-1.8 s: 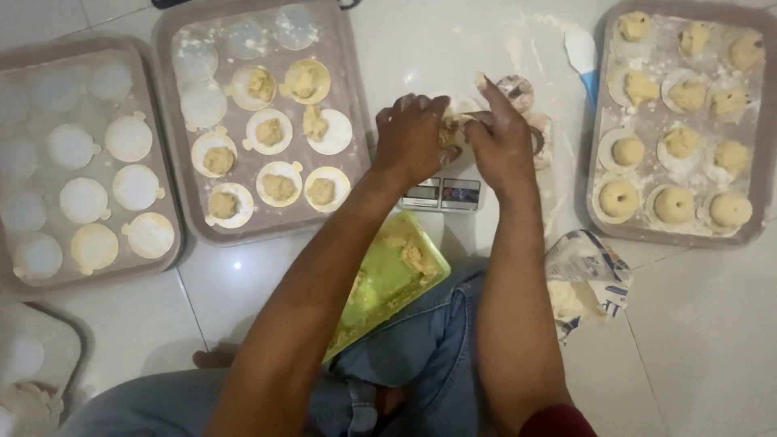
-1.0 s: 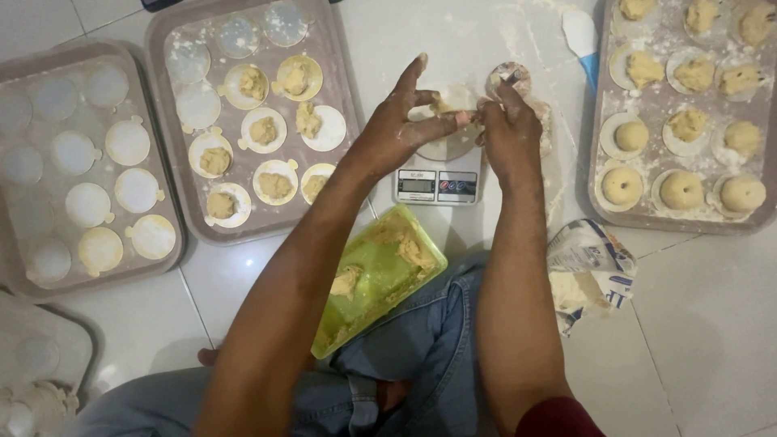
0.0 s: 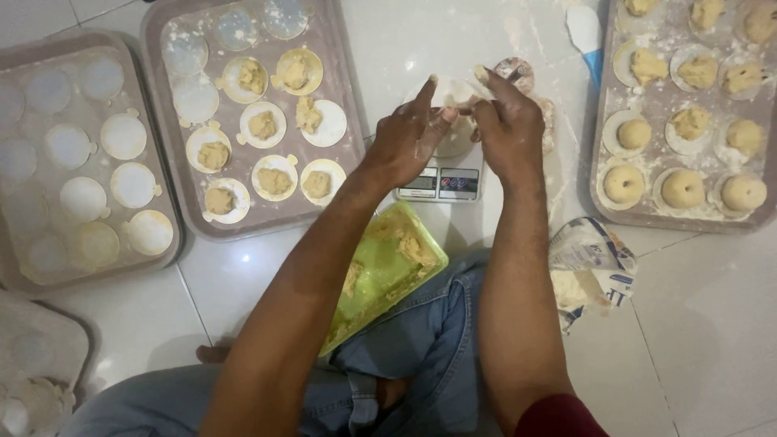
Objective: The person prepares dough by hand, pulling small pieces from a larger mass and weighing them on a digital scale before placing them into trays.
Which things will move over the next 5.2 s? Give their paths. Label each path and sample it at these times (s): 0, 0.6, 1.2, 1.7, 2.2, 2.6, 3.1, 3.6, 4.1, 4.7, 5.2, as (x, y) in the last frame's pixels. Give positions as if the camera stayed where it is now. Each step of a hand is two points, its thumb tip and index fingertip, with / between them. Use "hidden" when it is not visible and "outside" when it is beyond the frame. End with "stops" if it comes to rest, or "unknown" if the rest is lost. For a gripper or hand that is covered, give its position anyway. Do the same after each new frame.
left hand: (451, 113)/(432, 76) (423, 95)/(411, 64) (379, 115)/(379, 89) (285, 243)/(290, 208) (376, 166)/(378, 141) (435, 130)/(450, 101) (448, 129)/(453, 110) (443, 130)/(449, 110) (438, 130)/(444, 112) (440, 128)/(444, 116) (444, 135)/(443, 112)
right hand: (478, 101)/(478, 69) (494, 93)/(489, 64) (499, 95)/(486, 69) (479, 123)/(492, 85) (472, 127)/(490, 82) (462, 125)/(483, 86) (472, 111)/(485, 77) (488, 100)/(496, 90) (469, 113)/(482, 79) (465, 111)/(492, 85) (491, 84)/(494, 66)

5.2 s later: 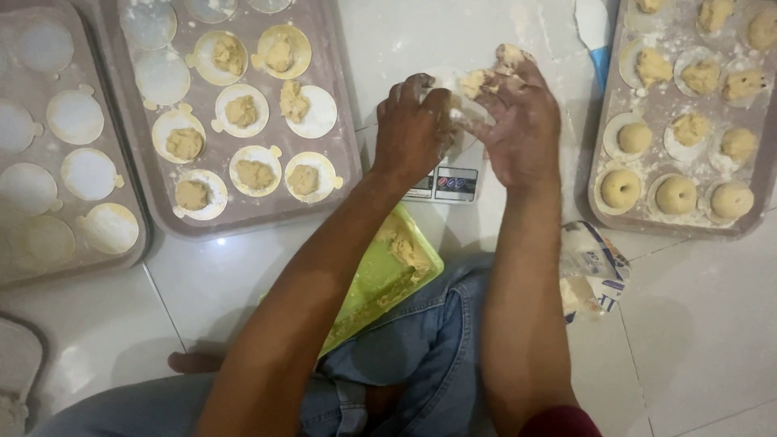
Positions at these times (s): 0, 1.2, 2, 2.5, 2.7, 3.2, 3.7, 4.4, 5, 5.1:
left hand: (444, 133)/(444, 108) (456, 99)/(458, 81) (437, 99)/(424, 86) (437, 86)/(434, 81) (422, 75)/(420, 85) (428, 97)/(429, 97) (442, 95)/(443, 89) (462, 110)/(444, 76) (435, 110)/(426, 96) (426, 104)/(420, 87)
right hand: (506, 85)/(508, 63) (531, 79)/(523, 58) (507, 85)/(479, 60) (494, 88)/(500, 53) (493, 92)/(515, 50) (447, 91)/(468, 40) (478, 85)/(499, 51) (516, 63)/(515, 46) (480, 104)/(479, 30) (477, 101)/(477, 31)

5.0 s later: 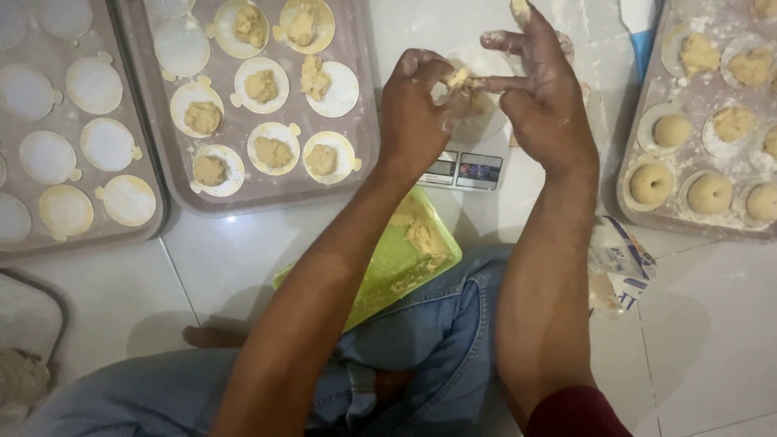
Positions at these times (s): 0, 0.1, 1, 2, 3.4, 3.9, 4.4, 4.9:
yellow dough piece: (477, 103) (477, 103) (448, 94) (160, 45) (189, 44) stops
yellow dough piece: (348, 267) (348, 267) (348, 267) (348, 267) (348, 267) (336, 274) (321, 284) (317, 273)
left hand: (462, 95)/(454, 79) (454, 87)/(448, 69) (308, 247)/(309, 225) (275, 246)/(285, 223) (307, 241)/(309, 222) (337, 220)/(330, 207) (334, 220)/(336, 214) (334, 230)/(336, 222)
right hand: (513, 90)/(520, 7) (509, 86)/(517, 9) (463, 101)/(516, 2) (137, 21)/outside (384, 338)/(390, 305) (353, 262)/(361, 256) (325, 292)/(333, 280) (302, 282)/(319, 280)

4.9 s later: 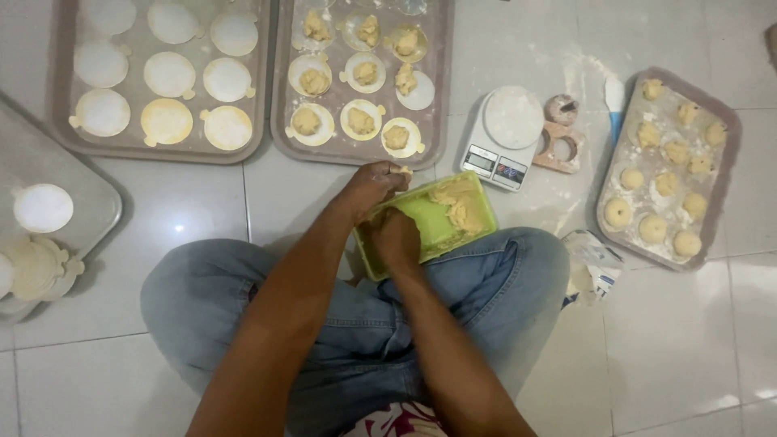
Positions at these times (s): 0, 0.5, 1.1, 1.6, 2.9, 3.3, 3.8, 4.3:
yellow dough piece: (375, 220) (384, 221) (386, 216) (389, 235) (391, 243) (373, 228) (383, 228) (393, 227)
right hand: (365, 221)/(373, 227) (379, 226)/(383, 220) (370, 219)/(378, 220) (388, 246)/(391, 228) (389, 253)/(392, 238) (369, 226)/(370, 228) (371, 227)/(367, 234) (398, 232)/(399, 230)

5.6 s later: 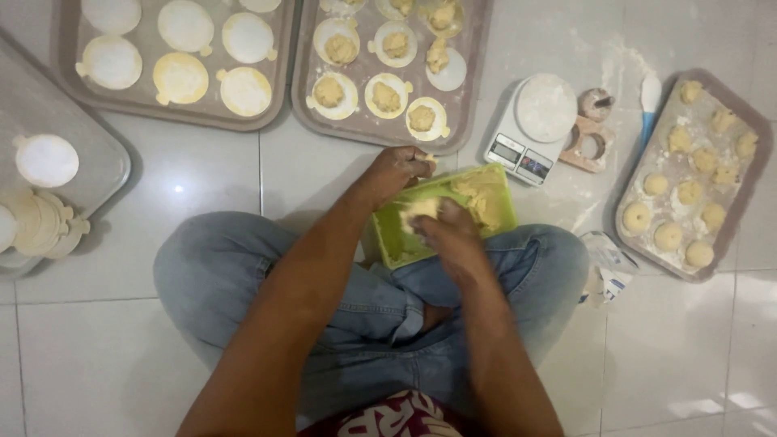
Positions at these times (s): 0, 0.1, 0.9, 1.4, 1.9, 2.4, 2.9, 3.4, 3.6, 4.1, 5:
yellow dough piece: (420, 212) (455, 212) (469, 106) (471, 105) (514, 92) (563, 88) (567, 75) (593, 69) (589, 76) (589, 85) (577, 92)
left hand: (433, 170)/(429, 165) (437, 170)/(435, 161) (460, 125)/(451, 108) (474, 126)/(462, 109) (493, 110)/(482, 95) (559, 102)/(542, 91) (564, 87)/(558, 80) (598, 80)/(590, 70) (596, 88)/(586, 76) (575, 97)/(566, 87) (562, 120)/(569, 77)
right hand: (413, 214)/(442, 203) (454, 221)/(473, 202) (502, 114)/(480, 97) (519, 124)/(477, 102) (548, 87)/(541, 76) (575, 99)/(570, 83) (675, 95)/(676, 84) (577, 100)/(589, 83) (577, 103)/(588, 88) (690, 109)/(701, 102) (634, 85)/(636, 74)

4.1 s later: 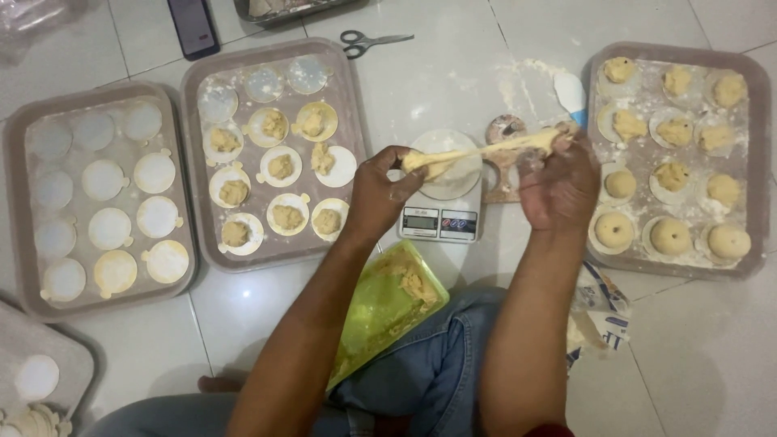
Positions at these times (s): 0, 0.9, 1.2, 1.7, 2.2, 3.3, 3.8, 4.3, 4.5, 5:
yellow dough piece: (427, 160) (448, 152) (444, 151) (453, 154) hidden (453, 165) stops
left hand: (426, 172)/(419, 163) (451, 180)/(442, 136) (463, 189)/(440, 132) (449, 182)/(451, 142) (442, 191)/(461, 138) (466, 144)/(444, 119) (453, 156)/(449, 141) (443, 171)/(446, 156) (444, 176)/(449, 161) (442, 176)/(446, 163)
right hand: (555, 139)/(564, 126) (475, 142)/(494, 115) (475, 134)/(495, 116) (500, 125)/(503, 104) (487, 126)/(497, 119) (505, 133)/(474, 126) (488, 140)/(484, 124) (480, 158)/(491, 143) (472, 157)/(490, 144) (529, 132)/(542, 122)

